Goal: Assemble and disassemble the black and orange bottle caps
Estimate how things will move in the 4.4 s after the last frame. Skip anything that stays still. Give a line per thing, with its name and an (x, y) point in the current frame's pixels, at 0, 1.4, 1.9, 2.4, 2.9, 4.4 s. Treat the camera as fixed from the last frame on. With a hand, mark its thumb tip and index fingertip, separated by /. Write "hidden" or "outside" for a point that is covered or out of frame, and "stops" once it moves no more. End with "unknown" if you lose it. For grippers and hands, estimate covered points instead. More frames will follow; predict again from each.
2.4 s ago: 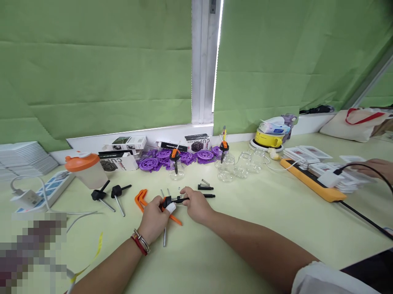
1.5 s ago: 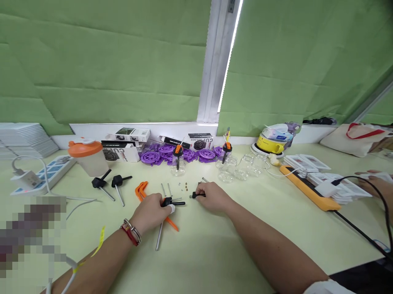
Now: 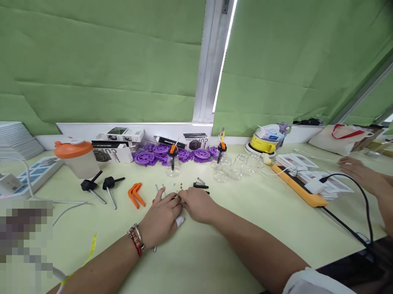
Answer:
black cap with metal spout: hidden hidden (170, 200) (164, 205) (170, 204) (165, 193)
orange lever: hidden hidden (168, 224) (167, 229) (162, 229) (158, 212)
small metal spring: (182, 201) (198, 178) (200, 178) (201, 176) (201, 183) (201, 183)
left hand: (181, 216)/(185, 212) (180, 214)/(182, 218) (165, 200)/(166, 199) (163, 212)/(161, 207) (169, 212)/(168, 208) (165, 201)/(168, 187)
right hand: (184, 206)/(181, 200) (198, 179)/(196, 175) (203, 178)/(199, 177) (200, 177)/(197, 176) (178, 207)/(183, 212) (168, 187)/(168, 191)

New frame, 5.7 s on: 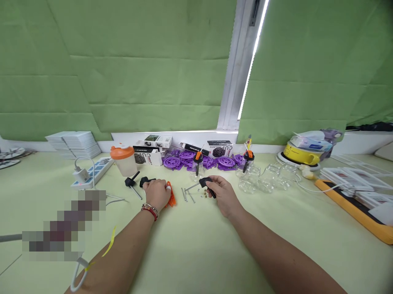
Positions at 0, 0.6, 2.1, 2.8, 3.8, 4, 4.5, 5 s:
black cap with metal spout: (205, 181) (205, 182) (152, 175) (156, 175) hidden hidden hidden (151, 181)
orange lever: (170, 192) (176, 185) stops
black cap with metal spout: (249, 156) (249, 156) (249, 156) (249, 156) (249, 152) (249, 154) (250, 153) (261, 136)
orange lever: (250, 154) (250, 154) (250, 154) (250, 154) (251, 151) (251, 151) (252, 152) (261, 134)
clear plastic bottle: (244, 170) (244, 170) (244, 170) (248, 170) (248, 166) (248, 167) (249, 167) (253, 153)
left hand: (168, 187)/(167, 191) (170, 192)/(172, 189) (150, 185)/(151, 174) (155, 184)/(155, 181) (159, 182)/(159, 175) (162, 181)/(161, 173) (163, 181)/(163, 173) (176, 184)/(173, 172)
right hand: (206, 182)/(209, 179) (206, 182)/(208, 180) (209, 180)/(210, 178) (247, 168)/(247, 161) (246, 155)/(252, 151) (247, 158)/(251, 156) (247, 156)/(253, 156) (252, 140)/(259, 133)

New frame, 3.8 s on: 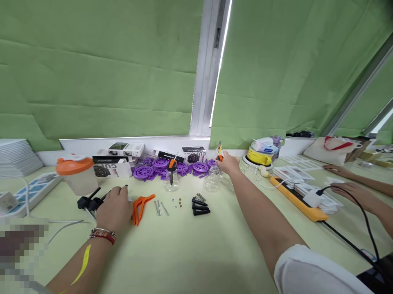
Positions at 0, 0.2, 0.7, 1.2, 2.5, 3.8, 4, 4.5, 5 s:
black cap with metal spout: (220, 158) (220, 160) (221, 159) (227, 144) (177, 225) (170, 219) (167, 223) (149, 226) (143, 214)
orange lever: (221, 157) (221, 157) (222, 158) (227, 142) (175, 216) (170, 212) (166, 218) (164, 222) (157, 215)
black tapered tube: hidden hidden hidden hidden hidden hidden hidden (146, 263) (137, 248)
clear plastic bottle: (220, 171) (220, 172) (221, 172) (222, 159) (174, 239) (169, 236) (170, 247) (143, 286) (134, 254)
left hand: (127, 198)/(127, 190) (130, 196)/(130, 187) (132, 196)/(132, 187) (147, 198)/(143, 185) (176, 239)/(178, 223) (172, 235)/(170, 223) (170, 243)/(173, 223) (138, 244)/(163, 237) (155, 207)/(154, 210)
right hand: (217, 161)/(222, 156) (218, 163)/(222, 161) (219, 162)/(223, 161) (221, 147)/(226, 141) (212, 173)/(212, 163) (244, 160)/(238, 162) (244, 159)/(237, 158) (176, 195)/(180, 206) (175, 195)/(176, 203)

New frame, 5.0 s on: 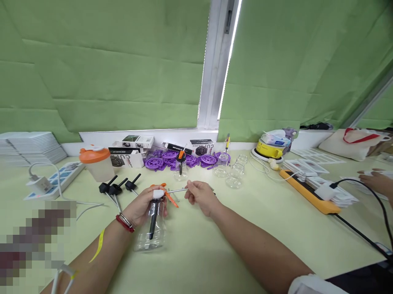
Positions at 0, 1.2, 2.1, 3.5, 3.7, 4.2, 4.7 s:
orange lever: (170, 198) (171, 196) (165, 187) (161, 176) stops
black tapered tube: (152, 227) (155, 224) (159, 215) (178, 196) (180, 194) (177, 196) (177, 193)
clear plastic bottle: (152, 229) (154, 226) (159, 217) (179, 198) (180, 196) (180, 198) (179, 191)
left hand: (167, 192)/(166, 195) (167, 190)/(166, 196) (157, 183)/(159, 187) (157, 180)/(158, 193) stops
right hand: (185, 183)/(186, 190) (187, 190)/(189, 190) (193, 196)/(190, 198) (182, 218)/(181, 183) (189, 188)/(185, 180) (186, 192)/(186, 180) (195, 198)/(180, 200)

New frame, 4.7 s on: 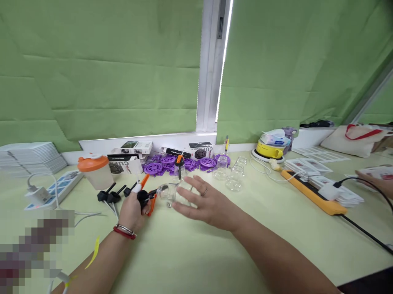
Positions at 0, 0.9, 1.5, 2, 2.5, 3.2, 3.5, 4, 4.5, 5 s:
black cap with metal spout: (154, 200) (155, 198) (156, 201) (167, 198) (175, 210) (173, 209) stops
orange lever: (157, 183) (156, 182) (160, 183) (163, 197) (180, 228) stops
black tapered tube: (176, 199) (176, 193) (180, 196) (185, 197) (191, 208) (187, 208) stops
clear plastic bottle: (176, 198) (243, 190) stops
right hand: (192, 204)/(176, 207) (240, 201)/(251, 189) (233, 201)/(252, 178) (190, 199)/(182, 200) (191, 207)/(190, 213) (188, 211)/(184, 205) (188, 210)/(184, 205) stops

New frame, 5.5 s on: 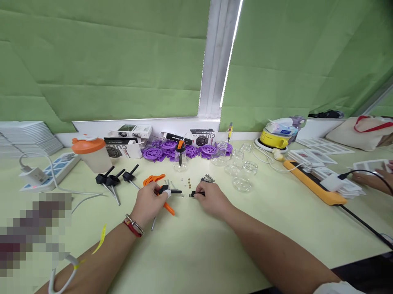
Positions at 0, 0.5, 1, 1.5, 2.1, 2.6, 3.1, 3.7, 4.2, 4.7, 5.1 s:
black cap with metal spout: (165, 191) (169, 197) stops
orange lever: (169, 208) (173, 217) (170, 221) (168, 221) (168, 221) (167, 220) (167, 220) (166, 221) (166, 220) (166, 223) (166, 224)
black tapered tube: (196, 194) (203, 192) (206, 196) (208, 194) (209, 193) (209, 193) (209, 193) (202, 185) (203, 173) (203, 181) (211, 180)
small metal spring: (182, 195) (182, 195) (182, 195) (195, 192) (207, 171) (208, 173) (209, 174) hidden hidden hidden (208, 168)
left hand: (168, 191)/(162, 194) (170, 200)/(165, 201) (169, 201)/(164, 202) (169, 201)/(165, 201) (169, 200)/(165, 201) (171, 200)/(166, 201) (171, 199)/(166, 201) (169, 200)/(166, 201) stops
right hand: (196, 195)/(196, 196) (202, 193)/(202, 194) (210, 198)/(209, 198) (192, 194)/(195, 192) (205, 170)/(201, 168) (206, 172)/(204, 170) (212, 172)/(209, 171) (195, 183)/(198, 173) (198, 172)/(199, 165) (192, 179)/(194, 167) (180, 195)/(178, 180)

